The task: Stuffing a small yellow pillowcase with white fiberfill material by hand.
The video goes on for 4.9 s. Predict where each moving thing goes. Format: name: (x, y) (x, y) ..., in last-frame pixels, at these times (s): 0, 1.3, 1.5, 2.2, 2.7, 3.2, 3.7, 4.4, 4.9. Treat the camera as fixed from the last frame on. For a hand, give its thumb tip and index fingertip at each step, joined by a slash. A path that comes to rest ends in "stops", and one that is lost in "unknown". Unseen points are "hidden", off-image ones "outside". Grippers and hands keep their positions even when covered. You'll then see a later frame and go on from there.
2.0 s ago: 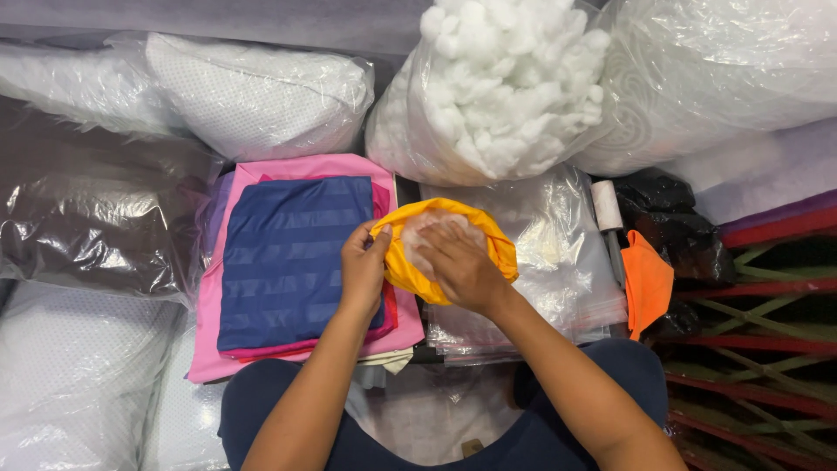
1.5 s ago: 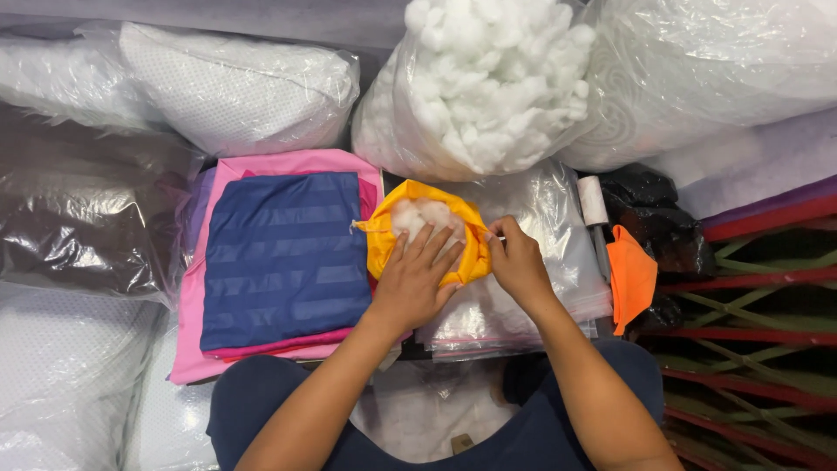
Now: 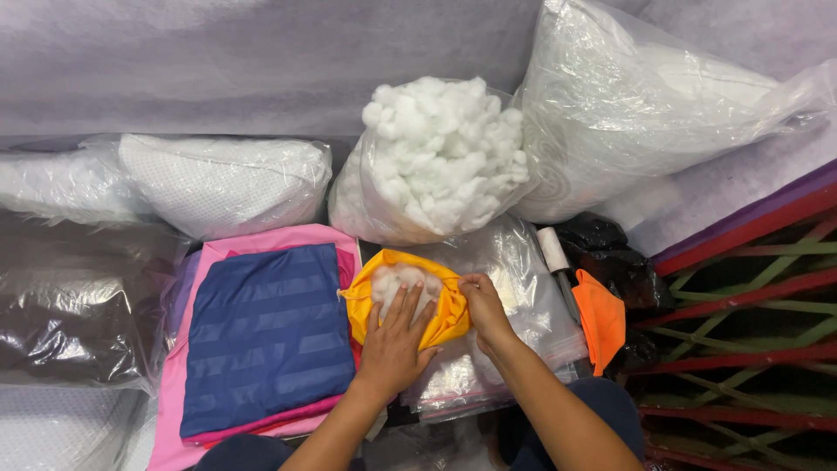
white fiberfill clump: hidden (529, 165) (442, 239) (406, 293) hidden hidden hidden hidden hidden
left hand: (437, 349)/(431, 300) (399, 313)/(408, 288) (384, 315)/(373, 271) (363, 292)/(374, 285) (378, 301)/(384, 279) (426, 312)/(438, 299) (425, 346)/(439, 300) (368, 311)/(370, 294) (360, 320)/(369, 292)
right hand: (464, 287)/(459, 281) (521, 160)/(536, 147) (454, 249)/(455, 229) (430, 286)/(427, 280) (431, 301)/(427, 292) (454, 302)/(456, 296) (448, 302)/(457, 286) (413, 328)/(404, 316) (402, 315)/(388, 300)

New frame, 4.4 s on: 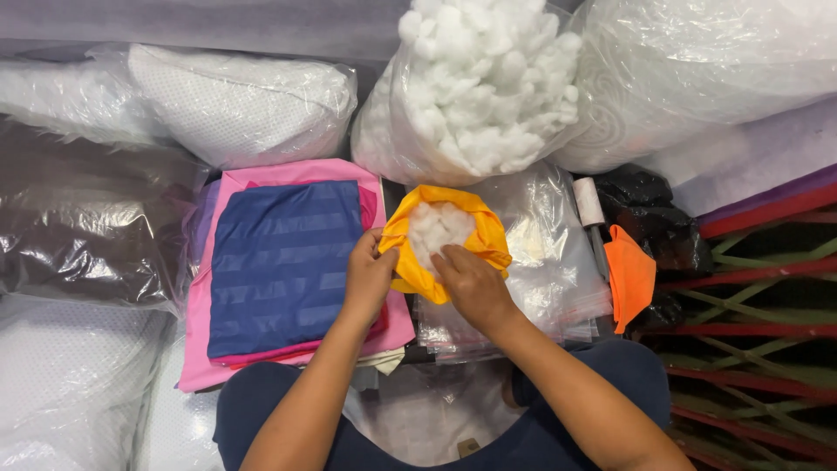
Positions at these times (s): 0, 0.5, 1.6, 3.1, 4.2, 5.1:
white fiberfill clump: hidden hidden hidden (558, 77) (445, 234) (432, 228)
left hand: (393, 251)/(396, 234) (385, 259)/(394, 232) (368, 233)/(363, 220) (437, 265)/(450, 247) (439, 249)/(435, 224) (388, 242)/(383, 221)
right hand: (439, 271)/(431, 258) (427, 258)/(414, 241) (491, 229)/(509, 219) (542, 79)/(546, 69) (442, 243)/(440, 222) (440, 236)/(442, 221)

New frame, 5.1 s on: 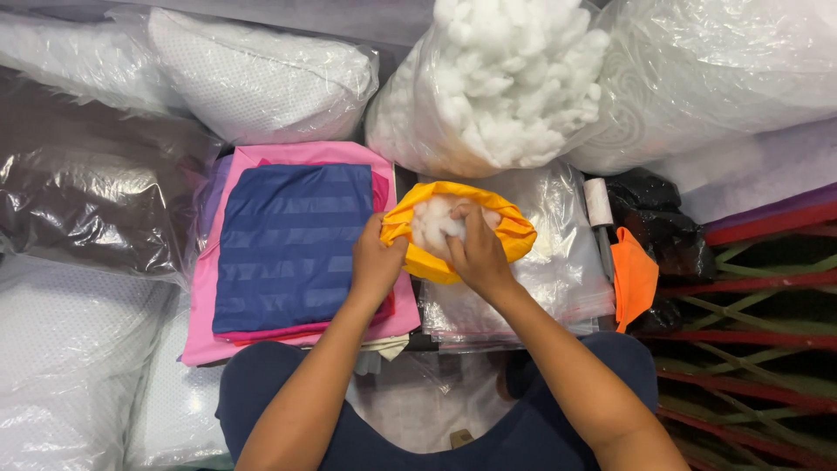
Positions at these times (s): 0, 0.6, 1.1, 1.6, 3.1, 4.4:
small yellow pillowcase: (456, 232) (454, 230) (448, 229) (442, 227) (455, 236) (472, 243)
left hand: (399, 237)/(395, 215) (416, 232)/(395, 216) (417, 237)/(389, 213) (410, 227)/(385, 194) (471, 291)/(477, 260) (438, 261)/(449, 232)
right hand: (452, 234)/(455, 220) (426, 254)/(424, 249) (426, 257)/(421, 256) (451, 268)/(459, 235) (495, 52)/outside (602, 45)/(596, 43)

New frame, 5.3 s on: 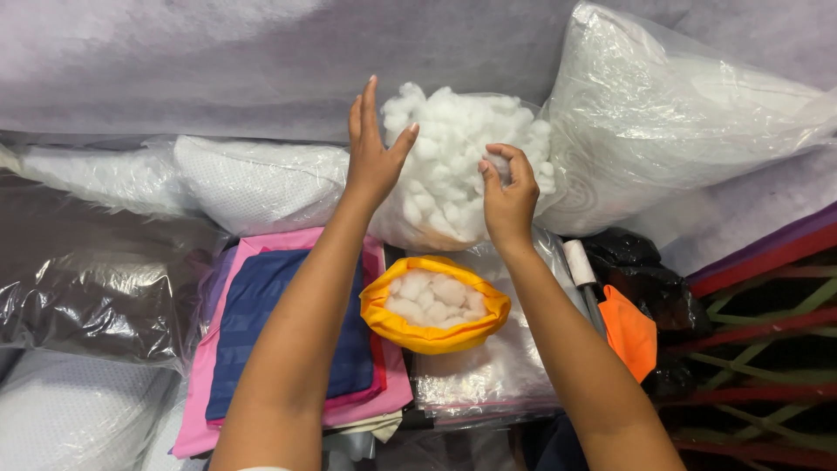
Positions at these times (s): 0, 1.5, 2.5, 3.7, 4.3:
small yellow pillowcase: (434, 304) (411, 301) (423, 299) stops
left hand: (414, 126)/(374, 79) (450, 355)/(451, 300) (390, 300)/(354, 266) (407, 329)/(408, 308) (397, 335)/(398, 323)
right hand: (481, 164)/(488, 152) (455, 314)/(446, 297) (427, 327)/(422, 304) (444, 336)/(451, 330) (443, 307)/(429, 290)

